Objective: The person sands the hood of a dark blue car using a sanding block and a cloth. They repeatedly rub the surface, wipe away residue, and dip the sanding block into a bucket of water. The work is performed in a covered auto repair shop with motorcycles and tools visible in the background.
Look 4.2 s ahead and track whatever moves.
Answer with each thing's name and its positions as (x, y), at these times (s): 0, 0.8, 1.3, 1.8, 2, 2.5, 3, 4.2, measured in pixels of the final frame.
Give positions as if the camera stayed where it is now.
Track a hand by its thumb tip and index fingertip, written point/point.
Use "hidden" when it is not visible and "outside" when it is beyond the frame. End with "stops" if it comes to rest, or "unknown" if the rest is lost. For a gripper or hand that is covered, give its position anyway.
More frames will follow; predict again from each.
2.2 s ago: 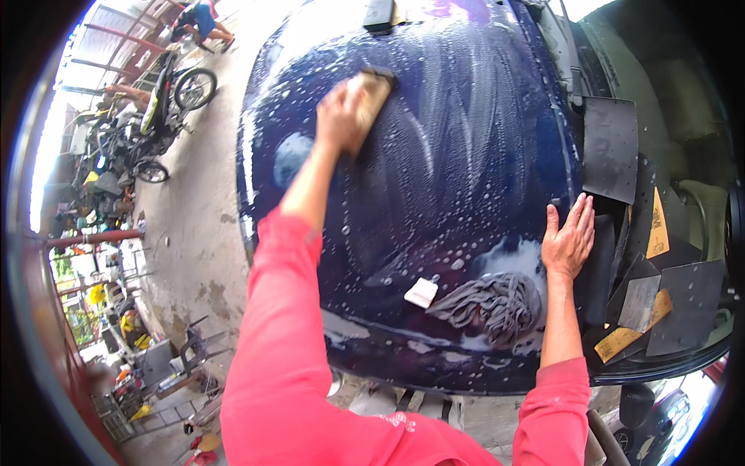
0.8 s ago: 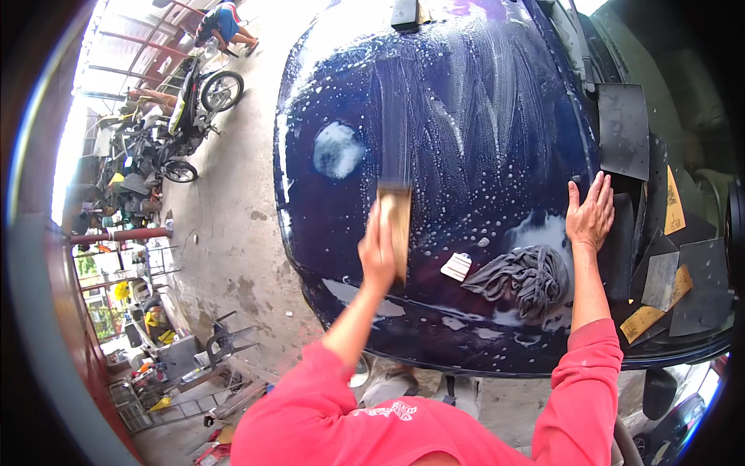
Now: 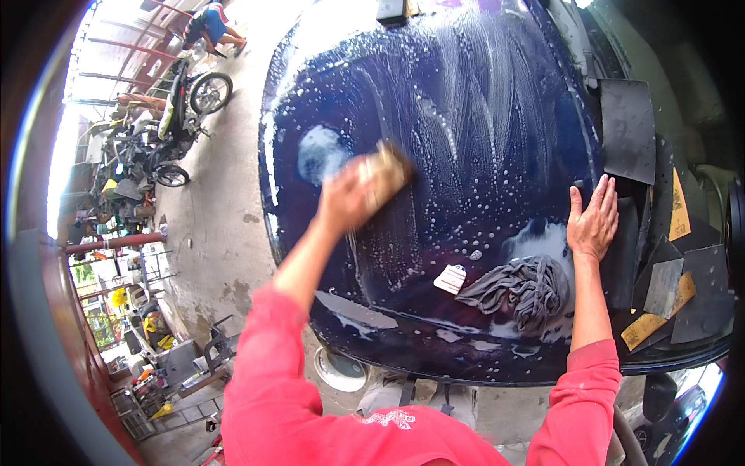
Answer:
wooden sanding block with handle: (380, 181) (363, 95) (370, 134) (402, 233) (370, 91) (379, 168) (412, 233) (384, 250)
left hand: (374, 187)/(376, 169) (354, 80)/(342, 74) (362, 117)/(352, 102) (389, 232)/(391, 210) (366, 91)/(365, 76) (371, 167)/(377, 152) (397, 234)/(400, 213) (373, 230)/(362, 209)

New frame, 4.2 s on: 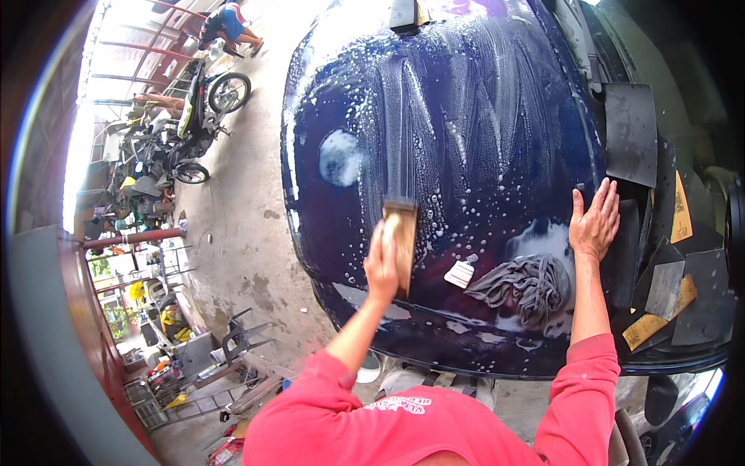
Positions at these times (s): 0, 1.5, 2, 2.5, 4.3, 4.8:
wooden sanding block with handle: (399, 246) (388, 108) (451, 167) (511, 204) (478, 198) (432, 124)
left hand: (389, 227)/(380, 208) (387, 107)/(389, 92) (444, 164)/(447, 147) (495, 199)/(502, 177) (465, 195)/(469, 174) (426, 137)/(432, 113)

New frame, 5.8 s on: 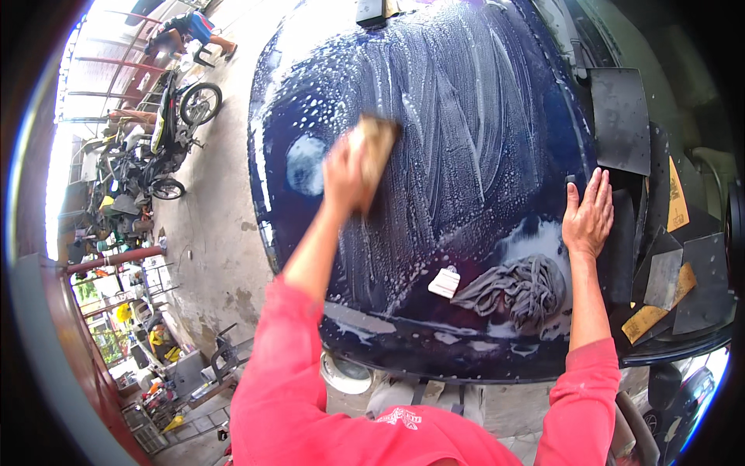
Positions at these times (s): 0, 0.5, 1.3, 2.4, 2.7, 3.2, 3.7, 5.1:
wooden sanding block with handle: (372, 160) (380, 274) (378, 188) (389, 244) (356, 124) (390, 272) (391, 245) (396, 199)
left hand: (359, 151)/(358, 133) (373, 260)/(363, 239) (369, 171)/(359, 154) (381, 238)/(378, 217) (356, 121)/(354, 103) (379, 267)/(372, 246) (387, 241)/(379, 223) (389, 194)/(393, 178)

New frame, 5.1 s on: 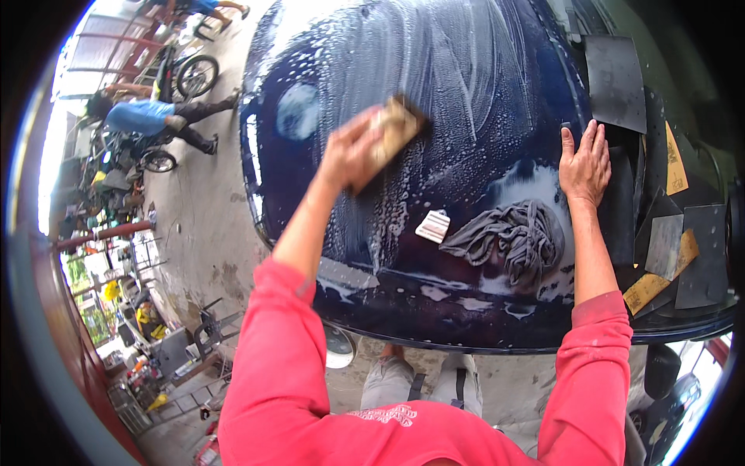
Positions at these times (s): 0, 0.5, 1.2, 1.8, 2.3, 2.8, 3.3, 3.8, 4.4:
wooden sanding block with handle: (385, 140) (382, 253) (382, 271) stops
dark grey cloth: (510, 239) (494, 238) (307, 369) (348, 328) (340, 337) (274, 263) (362, 101) (487, 48) (280, 156)
left hand: (378, 136)/(383, 119) (380, 246)/(369, 232) (293, 363)/(313, 330) (352, 327)/(346, 324) (337, 346)/(335, 336) (282, 277)/(263, 252) (388, 101)/(370, 86) (495, 28)/(483, 8) (302, 139)/(275, 129)
right hand: (564, 133)/(596, 121) (504, 245)/(527, 201) (319, 386)/(305, 347) (385, 319)/(369, 290) (372, 322)/(361, 291) (530, 223)/(553, 195) (531, 179)/(578, 147) (542, 192)/(588, 156) unknown

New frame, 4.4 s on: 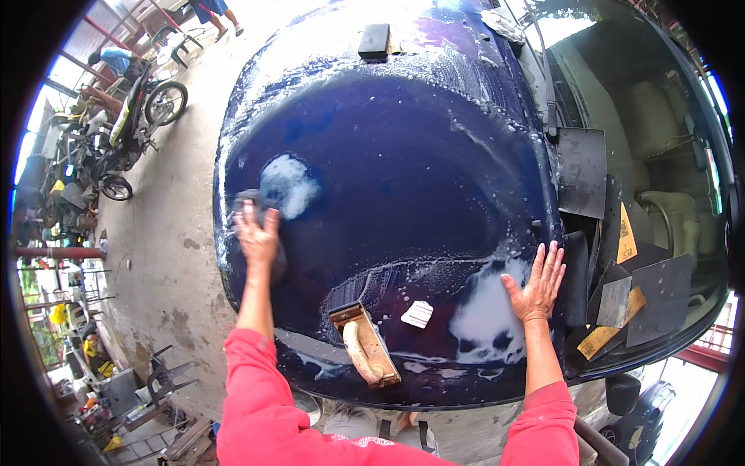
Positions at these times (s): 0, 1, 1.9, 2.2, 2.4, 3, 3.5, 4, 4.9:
wooden sanding block with handle: (364, 346) (364, 346) (364, 346) (364, 346) (364, 346) (364, 346) (360, 358) (329, 379) (300, 412)
dark grey cloth: (258, 227) (301, 156) (469, 205) (507, 308) (506, 331) (497, 334) (496, 331) (439, 226) (380, 390)
left hand: (281, 212)/(253, 196) (301, 116)/(281, 110) (482, 218)/(477, 186) (522, 321)/(527, 287) (490, 328)/(492, 299) (431, 347)/(437, 332) (372, 351)/(362, 328) (338, 376)/(331, 362) (303, 405)/(284, 391)

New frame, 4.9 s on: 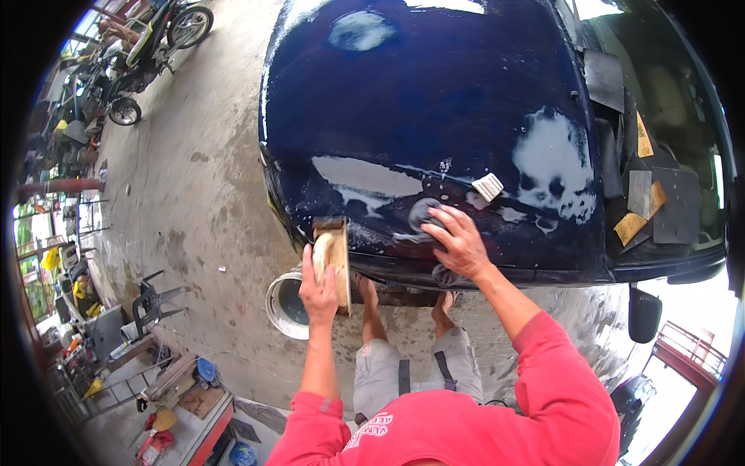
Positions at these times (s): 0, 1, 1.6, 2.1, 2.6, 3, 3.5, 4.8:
wooden sanding block with handle: (332, 264) (360, 208) (365, 210) (364, 212) (361, 217) (385, 175) (377, 118) (464, 137)
dark grey cloth: (435, 233) (550, 227) stops
left hand: (330, 269)/(309, 247) (376, 223)/(350, 206) (381, 226)/(356, 208) (377, 225)/(352, 207) (364, 220)/(341, 206) (383, 172)/(365, 157) (367, 120)/(358, 102) (408, 78)/(388, 59)
right hand: (438, 251)/(426, 226) (340, 123)/(349, 88) (333, 89)/(363, 51) (372, 135)/(383, 95) (525, 121)/(555, 100) (520, 121)/(547, 99) (560, 108)/(590, 109) (561, 111)/(592, 110)

